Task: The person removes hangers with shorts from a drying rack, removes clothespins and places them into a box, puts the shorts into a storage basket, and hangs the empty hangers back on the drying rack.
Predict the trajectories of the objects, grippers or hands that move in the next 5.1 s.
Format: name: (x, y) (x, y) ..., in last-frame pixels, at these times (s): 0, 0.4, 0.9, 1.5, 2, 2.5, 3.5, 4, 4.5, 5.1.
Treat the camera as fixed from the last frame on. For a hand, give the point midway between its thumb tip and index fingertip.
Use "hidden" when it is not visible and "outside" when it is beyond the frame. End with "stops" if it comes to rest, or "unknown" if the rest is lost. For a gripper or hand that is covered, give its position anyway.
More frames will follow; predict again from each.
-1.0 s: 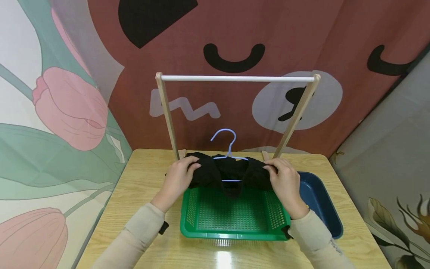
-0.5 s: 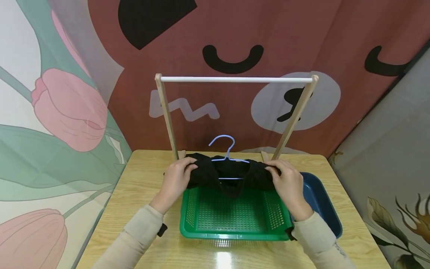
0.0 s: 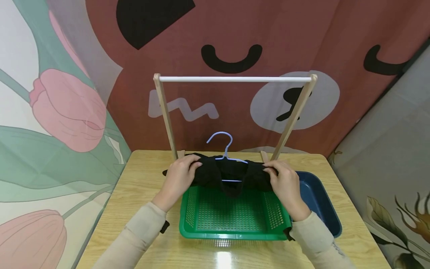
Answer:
light blue wire hanger: (226, 159) (224, 159) (218, 156) (216, 158) (214, 159) (212, 155) (213, 158) (214, 160) (216, 161) (217, 163)
black shorts: (229, 175) (229, 174) (231, 174) (234, 176) (233, 177) (233, 177) (235, 184) stops
right hand: (266, 168) (264, 167) (275, 166) (289, 171) (287, 175) (281, 180) (262, 204) (258, 207) (256, 204) (258, 195)

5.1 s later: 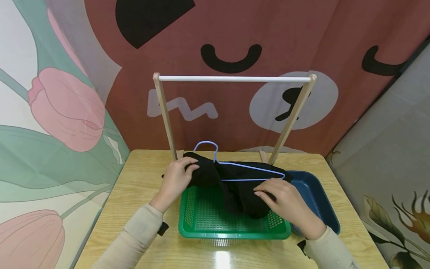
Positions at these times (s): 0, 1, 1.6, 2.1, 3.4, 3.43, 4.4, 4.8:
light blue wire hanger: (216, 162) (217, 162) (220, 163) (239, 160) (285, 162) (285, 162) (277, 169) (281, 171)
left hand: (201, 165) (200, 163) (202, 164) (195, 161) (203, 183) (204, 184) (217, 213) (212, 200)
right hand: (257, 194) (263, 170) (270, 168) (288, 167) (341, 174) (340, 174) (331, 182) (333, 185)

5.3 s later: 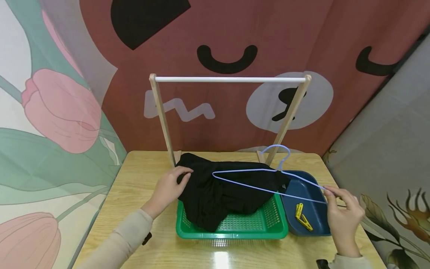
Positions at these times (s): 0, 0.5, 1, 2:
left hand: (193, 173) (172, 149) (159, 136) (167, 117)
right hand: (329, 187) (330, 189) (327, 191) (319, 180)

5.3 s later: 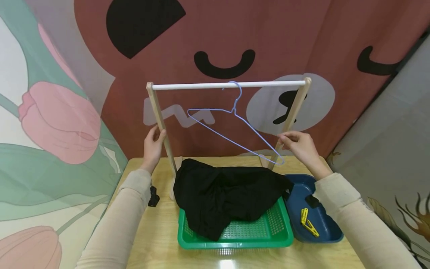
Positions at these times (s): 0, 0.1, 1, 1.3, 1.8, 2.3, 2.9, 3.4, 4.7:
black shorts: (226, 195) (226, 195) (226, 195) (226, 195) (226, 194) (225, 194) (225, 194) (223, 195) (213, 199)
left hand: (164, 127) (163, 129) (168, 161) (170, 168) (183, 180) (187, 183) stops
right hand: (281, 136) (284, 138) (289, 166) (285, 173) (279, 178) (275, 183) (274, 178) (244, 194) (238, 211)

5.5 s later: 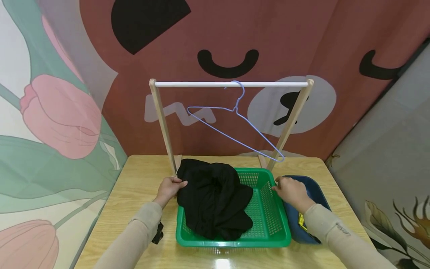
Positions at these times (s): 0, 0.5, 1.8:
black shorts: (214, 198) (213, 198) (229, 197)
left hand: (185, 183) (182, 179) (249, 209)

